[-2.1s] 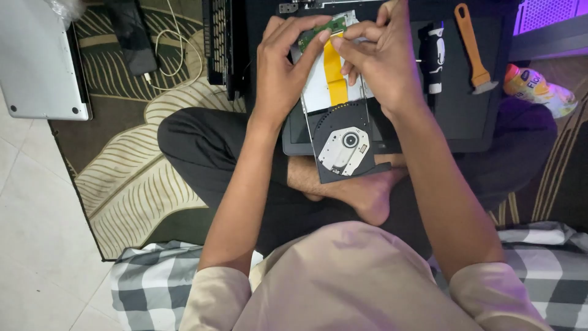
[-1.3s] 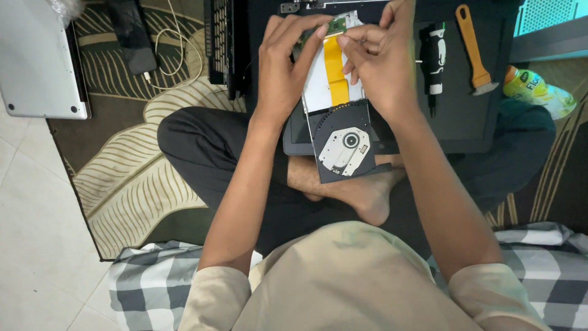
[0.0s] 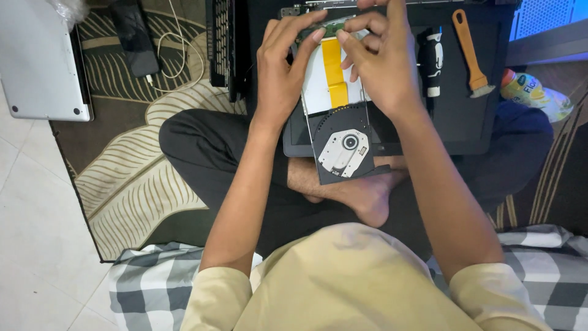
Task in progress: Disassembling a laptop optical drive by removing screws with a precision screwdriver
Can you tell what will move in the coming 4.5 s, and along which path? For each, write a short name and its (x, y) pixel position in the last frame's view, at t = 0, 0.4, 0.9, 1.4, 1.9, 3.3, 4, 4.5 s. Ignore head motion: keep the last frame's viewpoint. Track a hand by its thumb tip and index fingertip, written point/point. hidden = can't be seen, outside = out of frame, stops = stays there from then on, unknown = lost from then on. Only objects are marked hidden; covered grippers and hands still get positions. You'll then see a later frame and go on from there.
left hand: (319, 34)/(324, 14) (310, 29)/(315, 6) (283, 22)/(289, 5) (278, 23)/(284, 7) (280, 28)/(293, 15) (312, 31)/(318, 15) (315, 29)/(313, 11) (313, 29)/(314, 12)
right hand: (340, 34)/(362, 9) (340, 29)/(341, 18) (332, 27)/(324, 8) (313, 24)/(315, 28) (315, 21)/(316, 9) (360, 53)/(345, 30) stops

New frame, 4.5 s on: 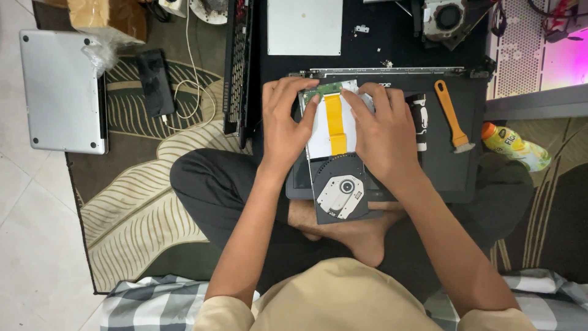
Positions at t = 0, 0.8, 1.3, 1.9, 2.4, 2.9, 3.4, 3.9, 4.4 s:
opened optical drive with yellow ribbon cable: (334, 152) (335, 151) (337, 152) (344, 152) (342, 153) (345, 155) (350, 163) (342, 158) (342, 158)
left hand: (317, 95)/(318, 83) (321, 95)/(318, 85) (321, 95)/(319, 86) (329, 92)/(328, 86) (326, 93)/(325, 87) (325, 92)/(325, 85) (310, 114)/(307, 113) unknown
right hand: (360, 116)/(343, 95) (361, 114)/(347, 97) (438, 120)/(443, 101) (466, 86)/(475, 76) (456, 86)/(473, 76) (466, 81)/(474, 80) (470, 173)/(476, 157) (460, 171)/(469, 161) (464, 170)/(471, 163)

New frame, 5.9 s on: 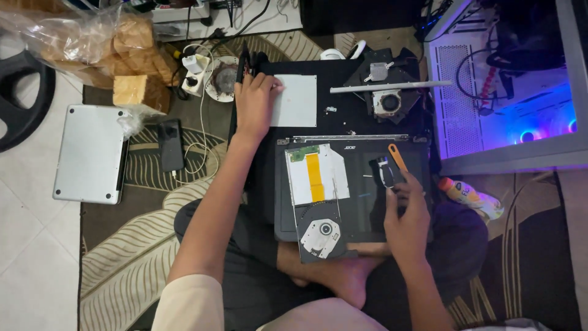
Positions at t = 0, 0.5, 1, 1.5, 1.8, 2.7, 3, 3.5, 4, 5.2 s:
black and white precision screwdriver: (386, 175) (396, 185) (422, 199) (446, 308) (429, 313) (417, 286) (433, 292) (413, 292) (403, 298) (341, 131)
left hand: (282, 87)/(278, 89) (284, 90)/(278, 93) (305, 163)/(312, 169) (335, 247)/(338, 218) (339, 252)/(340, 221) (348, 242)/(349, 217) (335, 234)/(342, 211) (335, 235)/(342, 210) (339, 236)/(348, 217) (304, 160)/(296, 143)
right hand: (396, 189)/(412, 176) (398, 205)/(413, 183) (403, 210)/(479, 180) (389, 302)/(393, 269) (377, 296)/(382, 274) (386, 291)/(383, 256) (383, 282)/(393, 257) (364, 270)/(379, 257) (377, 297)/(377, 255) (329, 139)/(355, 117)

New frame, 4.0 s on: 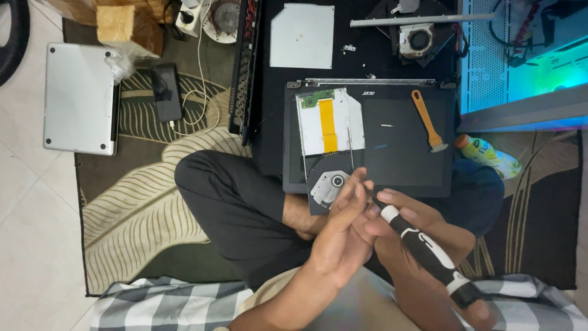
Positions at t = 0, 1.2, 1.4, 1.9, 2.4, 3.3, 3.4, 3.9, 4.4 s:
black and white precision screwdriver: (426, 252) (360, 75) (360, 76) (355, 80) (355, 88) (354, 93) (354, 86) (356, 89) (355, 83)
left hand: (358, 188)/(365, 170) (318, 108)/(310, 88) (312, 107)/(308, 89) (312, 109)/(312, 91) (315, 110)/(313, 98) stops
right hand: (400, 249)/(403, 207) (347, 86)/(380, 57) (348, 88)/(380, 60) (344, 93)/(370, 68) (343, 99)/(367, 73) (343, 102)/(367, 77) (346, 98)/(369, 69) stops

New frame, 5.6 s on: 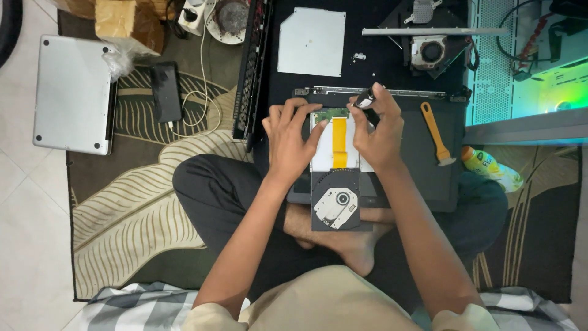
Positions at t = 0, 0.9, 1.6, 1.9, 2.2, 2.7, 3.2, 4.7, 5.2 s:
black and white precision screwdriver: (364, 99) (383, 94) (333, 33) (336, 36) (389, 97) (396, 123) (391, 123) (378, 113) (342, 103)
left hand: (325, 120)/(320, 109) (325, 123)/(318, 109) (314, 115)/(308, 107) (308, 112)/(306, 114) (318, 117)/(315, 111) (343, 138)/(343, 128) (344, 137)/(345, 133) (309, 112)/(312, 108) (307, 112)/(311, 108)
right hand: (354, 109)/(380, 83) (366, 94)/(405, 66) (319, 36)/(327, 39) (316, 37)/(326, 43) (377, 99)/(391, 79) (387, 129)/(431, 110) (380, 131)/(427, 109) (360, 122)/(417, 98) (332, 114)/(360, 83)

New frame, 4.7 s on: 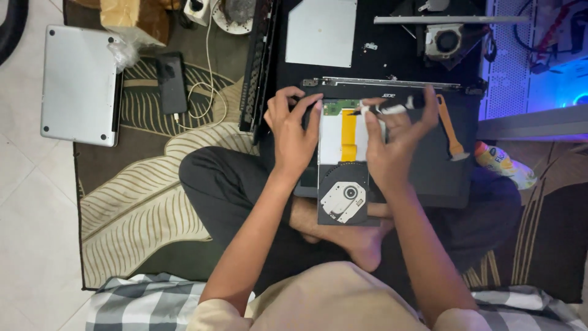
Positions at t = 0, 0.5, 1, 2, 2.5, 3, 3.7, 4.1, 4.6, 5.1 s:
black and white precision screwdriver: (390, 106) (352, 95) (362, 89) (371, 98) (376, 96) (368, 100) (360, 101) (373, 93) (352, 95) (342, 98)
left hand: (318, 104)/(321, 100) (315, 104)/(319, 100) (313, 102)/(319, 99) (325, 111)/(330, 106) (329, 114)/(331, 107) (329, 115)/(332, 111) (331, 115)/(334, 115) (328, 111)/(326, 100) (319, 105)/(321, 100) (320, 106)/(321, 102)
right hand: (370, 115)/(431, 90) (341, 107)/(371, 74) (344, 101)/(386, 65) (354, 107)/(408, 83) (358, 103)/(413, 78) (353, 107)/(400, 81) (344, 112)/(379, 84) (355, 103)/(402, 75) (343, 111)/(367, 80) (344, 114)/(356, 83)

